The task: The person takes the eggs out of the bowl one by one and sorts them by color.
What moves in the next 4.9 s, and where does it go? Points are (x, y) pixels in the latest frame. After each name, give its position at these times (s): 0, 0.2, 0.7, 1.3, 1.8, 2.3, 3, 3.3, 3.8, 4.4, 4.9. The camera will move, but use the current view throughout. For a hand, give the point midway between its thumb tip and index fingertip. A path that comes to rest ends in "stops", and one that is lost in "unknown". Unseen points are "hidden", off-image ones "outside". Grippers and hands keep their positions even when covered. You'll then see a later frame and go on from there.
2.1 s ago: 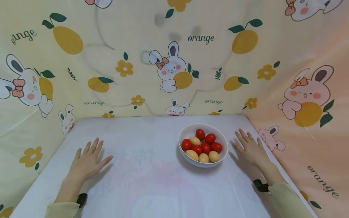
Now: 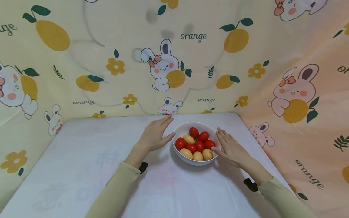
red egg: (194, 133) (194, 133) (194, 133) (194, 133) (197, 136) (197, 137) (197, 135) (197, 134) (191, 131) (176, 126) (150, 126)
left hand: (177, 126) (185, 127) (197, 131) (200, 134) (201, 136) (201, 138) (202, 136) (202, 134) (197, 131) (179, 127) (154, 127)

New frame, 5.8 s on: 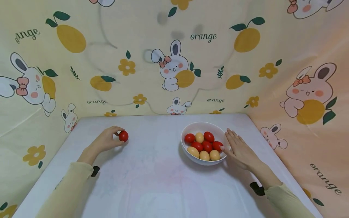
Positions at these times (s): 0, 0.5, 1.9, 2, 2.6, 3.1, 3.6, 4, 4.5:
red egg: (123, 136) (111, 142) (107, 143) stops
left hand: (128, 137) (116, 142) (123, 132) (127, 131) (155, 126) (179, 127) (199, 130) (207, 132) (213, 135)

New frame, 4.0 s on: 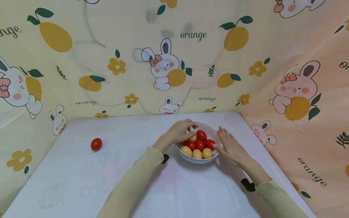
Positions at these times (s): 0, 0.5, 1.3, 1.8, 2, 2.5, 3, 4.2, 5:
red egg: (201, 135) (201, 135) (204, 136) (204, 137) (204, 137) (203, 136) (201, 132) (155, 126) (122, 135)
left hand: (199, 131) (205, 133) (209, 137) (208, 137) (208, 137) (208, 136) (206, 133) (160, 127) (126, 136)

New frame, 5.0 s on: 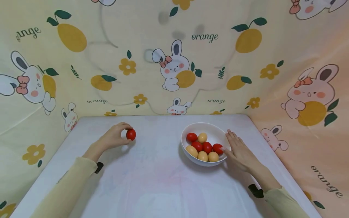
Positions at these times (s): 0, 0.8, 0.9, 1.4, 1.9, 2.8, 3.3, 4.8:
red egg: (131, 134) (117, 140) stops
left hand: (135, 135) (122, 140) (121, 141) (120, 141) (122, 140) (151, 132) (174, 130) (198, 140)

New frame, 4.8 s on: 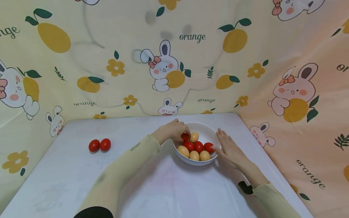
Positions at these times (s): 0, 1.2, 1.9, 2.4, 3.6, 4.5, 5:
red egg: (185, 137) (187, 135) (183, 130) (173, 129) (128, 132) (116, 141) (115, 143)
left hand: (190, 139) (193, 136) (188, 132) (178, 130) (134, 133) (122, 141) (121, 143)

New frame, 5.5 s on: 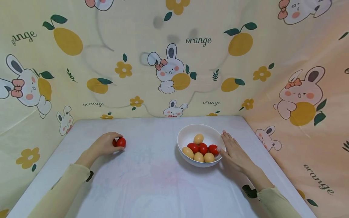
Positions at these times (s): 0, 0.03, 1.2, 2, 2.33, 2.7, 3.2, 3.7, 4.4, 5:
left hand: (127, 143) (127, 143) (146, 129) (182, 130) (195, 135) (198, 143) (199, 148) (200, 148) (200, 146) (201, 143)

